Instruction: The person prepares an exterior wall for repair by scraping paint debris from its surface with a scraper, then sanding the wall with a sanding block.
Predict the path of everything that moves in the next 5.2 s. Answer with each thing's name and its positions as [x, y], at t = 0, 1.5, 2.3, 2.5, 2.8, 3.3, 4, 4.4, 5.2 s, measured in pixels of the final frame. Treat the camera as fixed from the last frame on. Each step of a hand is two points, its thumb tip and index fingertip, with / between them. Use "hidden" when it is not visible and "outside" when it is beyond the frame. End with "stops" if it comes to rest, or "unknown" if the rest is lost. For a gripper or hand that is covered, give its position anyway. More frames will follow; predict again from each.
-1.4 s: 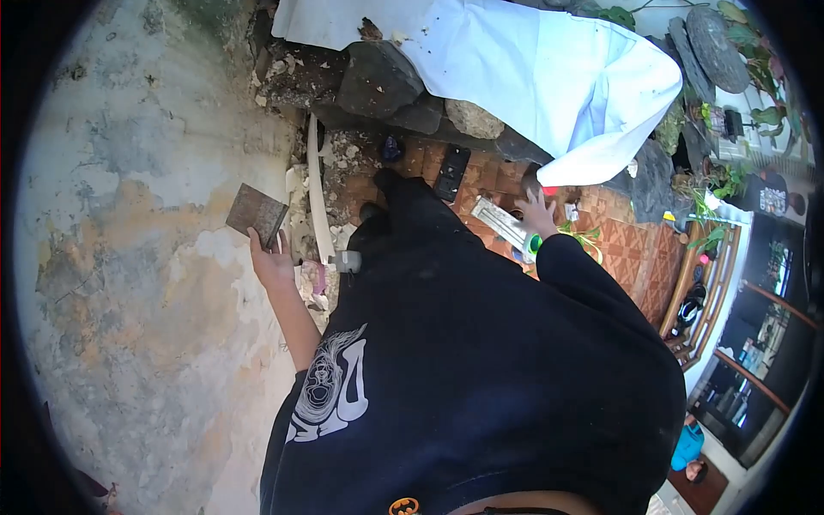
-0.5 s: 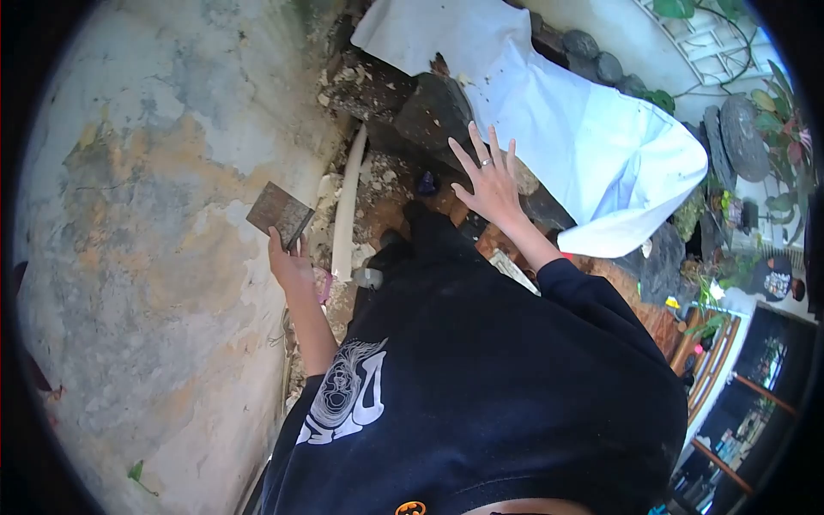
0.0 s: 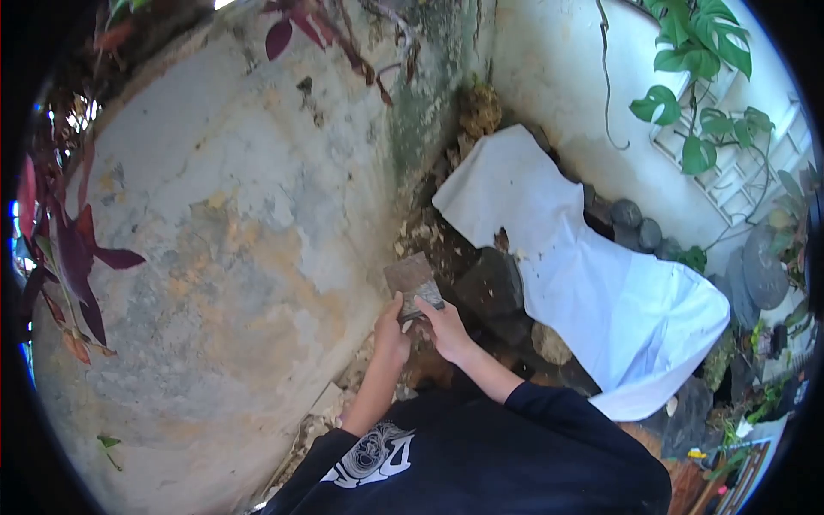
flat rectangular metal scraper: [413, 285] [384, 48] [396, 41] [418, 32] [427, 38] [403, 36] [401, 35] [438, 14] [391, 55]
left hand: [393, 294]/[402, 296] [253, 118]/[243, 98] [252, 121]/[242, 103] [253, 120]/[241, 102] [255, 120]/[242, 104] [254, 120]/[242, 102] [255, 127]/[235, 104] [252, 123]/[243, 100] [261, 120]/[245, 111]
right hand: [420, 301]/[413, 297] [377, 55]/[395, 41] [393, 44]/[403, 37] [419, 35]/[424, 32] [428, 42]/[430, 34] [402, 48]/[408, 29] [396, 42]/[407, 26] [438, 15]/[442, 14] [391, 59]/[398, 52]

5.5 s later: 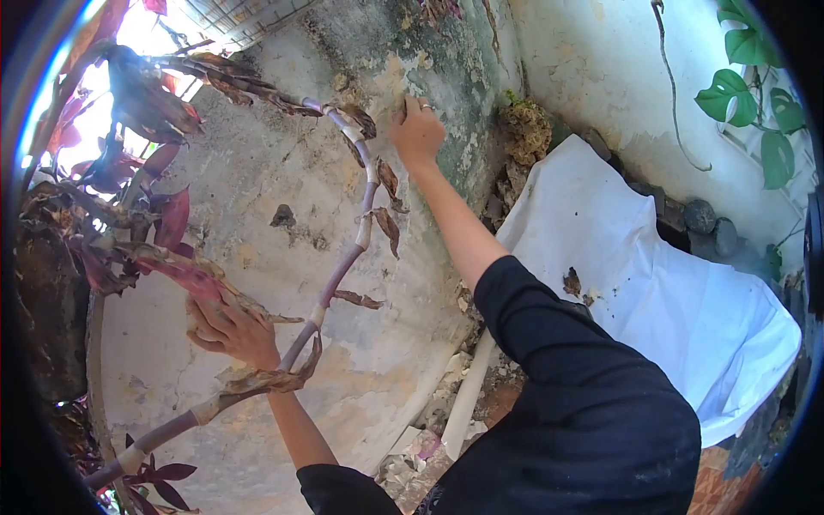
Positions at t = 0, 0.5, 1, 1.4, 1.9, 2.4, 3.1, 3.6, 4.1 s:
flat rectangular metal scraper: [402, 108] [420, 146] [380, 138] [400, 137] [437, 117] [402, 107] [440, 106] [397, 82] [401, 65]
right hand: [402, 113]/[407, 102] [419, 146]/[422, 134] [384, 153]/[389, 135] [401, 143]/[409, 124] [432, 126]/[434, 110] [397, 124]/[403, 103] [435, 106]/[440, 96] [398, 93]/[401, 77] [401, 64]/[408, 62]

